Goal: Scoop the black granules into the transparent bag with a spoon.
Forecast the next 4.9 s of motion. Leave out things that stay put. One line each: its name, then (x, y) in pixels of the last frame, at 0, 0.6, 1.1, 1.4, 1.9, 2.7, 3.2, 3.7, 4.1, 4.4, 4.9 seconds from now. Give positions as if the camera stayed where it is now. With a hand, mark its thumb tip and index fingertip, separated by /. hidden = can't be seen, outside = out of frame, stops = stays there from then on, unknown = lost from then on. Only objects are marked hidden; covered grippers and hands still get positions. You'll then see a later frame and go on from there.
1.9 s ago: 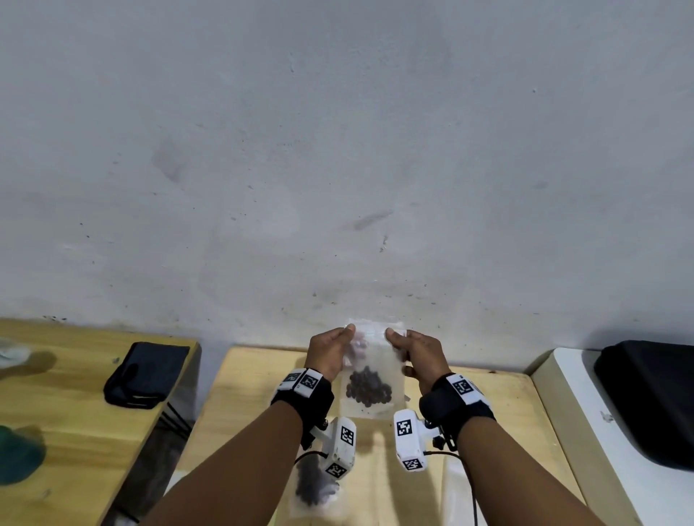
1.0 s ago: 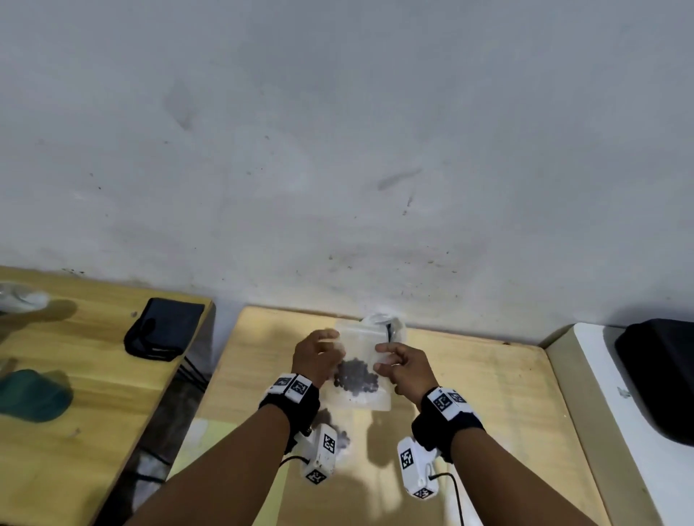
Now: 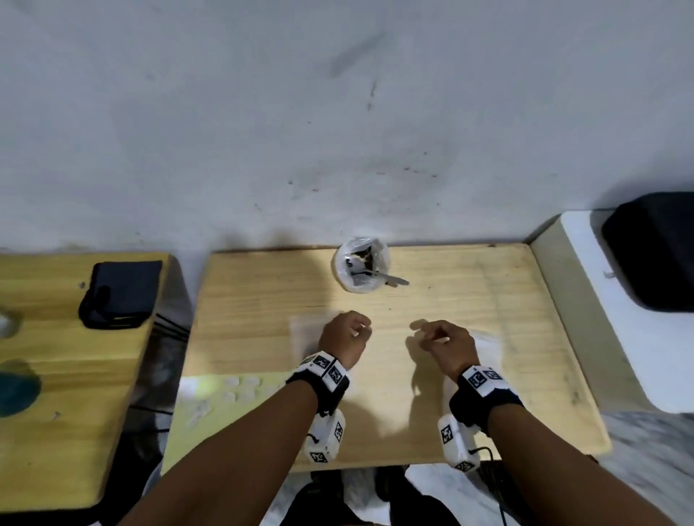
transparent zip bag: (481, 358) (469, 376) (482, 369) (457, 350) (377, 288) (350, 258) (353, 262) (359, 256) (362, 274) (366, 273) (356, 292)
left hand: (367, 328)/(368, 326) (461, 356)/(460, 353) (458, 354)/(461, 348) (451, 324)/(461, 318) (366, 286)/(373, 277) (340, 245)/(340, 264) (357, 247)/(343, 263) (382, 290)/(342, 216) (382, 313)/(351, 234) (384, 308)/(355, 236) (365, 314)/(356, 267)
right hand: (424, 345)/(427, 343) (486, 366)/(503, 360) (511, 354)/(512, 354) (491, 343)/(500, 334) (407, 297)/(401, 290) (353, 251)/(364, 254) (373, 241)/(378, 239) (378, 252)/(367, 248) (371, 274)/(368, 266) (359, 278)/(367, 276) (378, 293)/(365, 290)

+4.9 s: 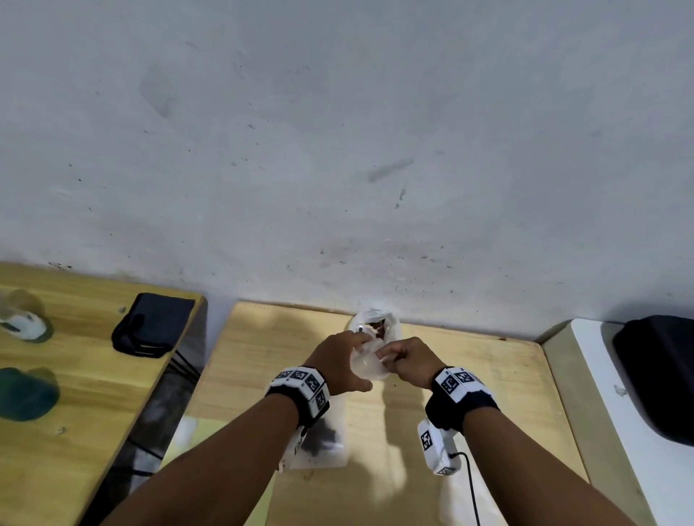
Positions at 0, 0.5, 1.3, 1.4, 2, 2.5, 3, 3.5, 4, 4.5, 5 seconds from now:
transparent zip bag: (367, 361) (346, 376) (349, 365) (349, 365) (351, 367) (351, 369) (354, 369) (350, 370) (350, 370) (355, 357) (358, 357)
metal spoon: (398, 352) (398, 352) (400, 310) (402, 313) (404, 341) (416, 330) (402, 328) (403, 329) (402, 338) (417, 339) (407, 336)
left hand: (371, 385)/(370, 337) (374, 357)/(353, 337) (373, 354)/(353, 330) (372, 357)/(353, 331) (373, 360)/(355, 336) (376, 361)/(354, 336) (377, 359)/(354, 337) (375, 358)/(354, 337) (375, 357)/(354, 336) (374, 364)/(353, 334) (376, 364)/(353, 335)
right hand: (387, 366)/(375, 361) (403, 346)/(422, 344) (410, 312)/(414, 314) (413, 316)/(416, 317) (409, 347)/(417, 353) (436, 335)/(441, 336) (414, 332)/(427, 337) (415, 336)/(421, 345) (407, 347)/(420, 350) (437, 344)/(449, 349) (422, 344)/(435, 351)

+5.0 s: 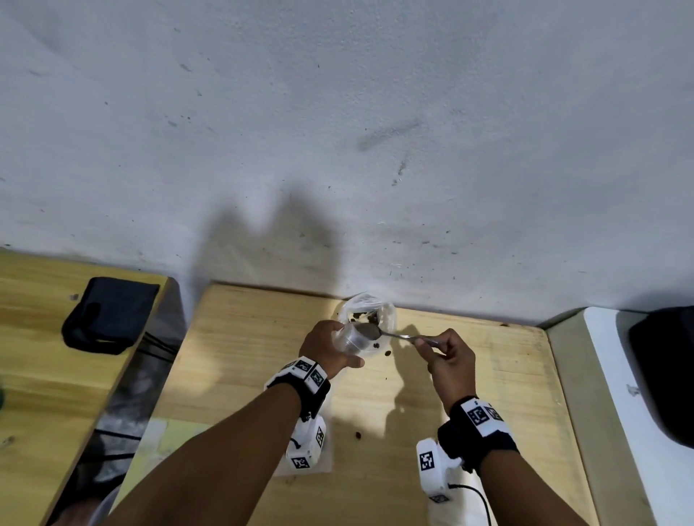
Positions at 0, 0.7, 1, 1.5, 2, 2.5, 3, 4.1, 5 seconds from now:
transparent zip bag: (346, 352) (343, 365) (342, 366) (339, 358) (343, 353) (342, 356) (339, 363) (370, 300) (376, 321)
metal spoon: (401, 336) (389, 333) (384, 336) (406, 325) (405, 340) (406, 337) (386, 339) (389, 349) (389, 349)
left hand: (366, 362)/(341, 326) (361, 338)/(346, 328) (363, 340)/(346, 326) (360, 352)/(340, 324) (361, 360)/(340, 326) (362, 361)/(340, 325) (362, 361)/(339, 328) (350, 258)/(352, 266) (378, 269)/(375, 273)
right hand: (418, 342)/(433, 353) (406, 337)/(414, 347) (391, 340)/(402, 345) (426, 334)/(438, 338) (425, 347)/(442, 359) (425, 343)/(431, 352) (403, 349)/(405, 359) (405, 268)/(416, 242) (388, 281)/(395, 281)

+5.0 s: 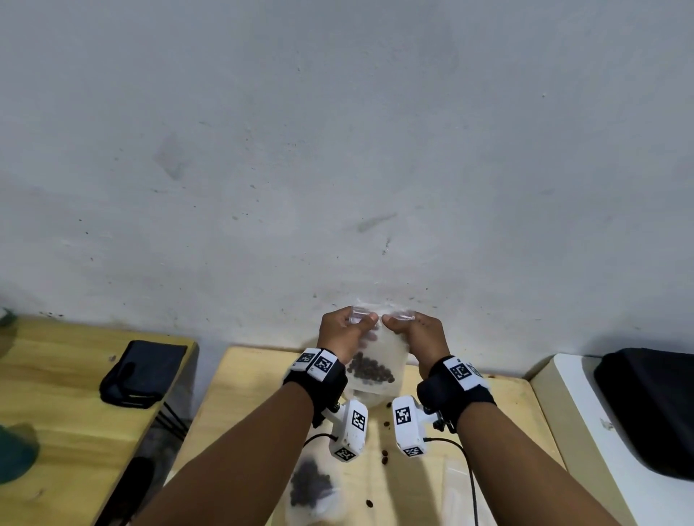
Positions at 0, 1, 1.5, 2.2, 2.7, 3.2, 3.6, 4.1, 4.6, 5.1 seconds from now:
transparent zip bag: (376, 356) (367, 356) (336, 410) (309, 468) (321, 475) stops
transparent zip bag: (464, 493) (464, 493) (464, 493) (464, 493) (464, 493) (487, 518) (495, 505) (425, 448) (356, 402) (360, 400)
left hand: (376, 312)/(374, 316) (353, 315)/(360, 321) (311, 403)/(307, 380) (292, 438)/(294, 430) (437, 490)/(437, 485) (461, 498)/(457, 488) (458, 498)/(457, 488) (396, 419)/(419, 418) (355, 385)/(345, 391) (350, 393)/(353, 406)
right hand: (383, 322)/(389, 321) (389, 317)/(396, 326) (352, 416)/(351, 403) (340, 472)/(340, 449) (487, 499)/(499, 489) (492, 507)/(504, 496) (509, 497)/(515, 494) (450, 432)/(455, 397) (374, 412)/(371, 402) (366, 400)/(368, 403)

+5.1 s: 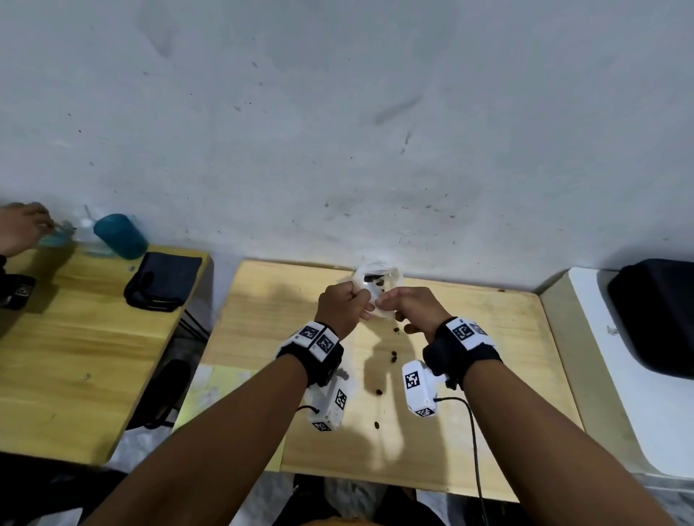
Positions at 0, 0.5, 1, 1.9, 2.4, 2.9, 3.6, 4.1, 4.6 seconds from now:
transparent zip bag: (374, 298) (382, 311) (388, 304) (384, 307) (363, 321) (351, 321) (358, 312) stops
metal spoon: (394, 301) (394, 301) (394, 301) (394, 301) (394, 301) (394, 301) (399, 271) (402, 281) (402, 289)
left hand: (364, 296)/(366, 308) (405, 303)/(377, 285) (399, 342)/(383, 269) (395, 338)/(385, 285) (359, 346)/(367, 296) (368, 314)/(352, 295) (378, 299)/(367, 288) (377, 297)/(367, 288) (372, 308)/(356, 287)
right hand: (380, 302)/(381, 304) (403, 291)/(409, 289) (396, 307)/(393, 301) (386, 312)/(386, 311) (380, 325)/(370, 323) (416, 306)/(424, 299) (409, 272)/(414, 275) (411, 283)/(418, 290) (412, 294)/(420, 297)

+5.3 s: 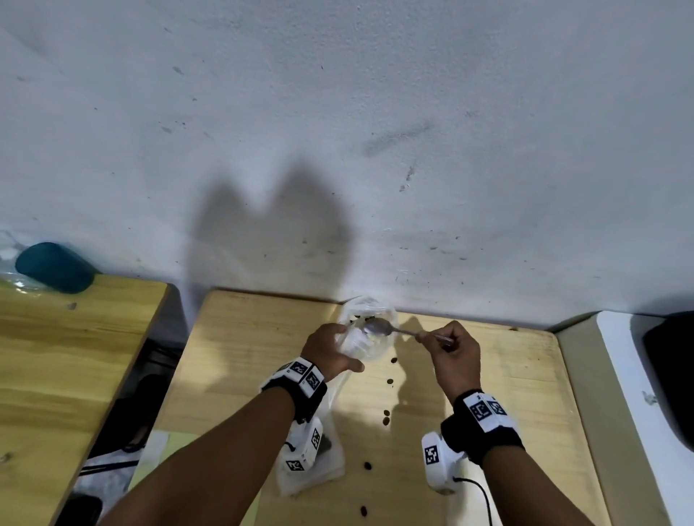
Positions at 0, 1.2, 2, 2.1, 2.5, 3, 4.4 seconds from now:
transparent zip bag: (342, 369) (342, 360) (345, 361) (347, 361) (347, 361) (346, 368) (352, 359)
metal spoon: (408, 333) (399, 337) (397, 343) (403, 342) (406, 343) (403, 338) (418, 337)
right hand: (421, 335)/(435, 345) (416, 338)/(425, 348) (408, 352)/(418, 359) (419, 352)/(426, 355) (425, 345)/(437, 353) (418, 340)/(426, 350) (431, 342)/(440, 353)

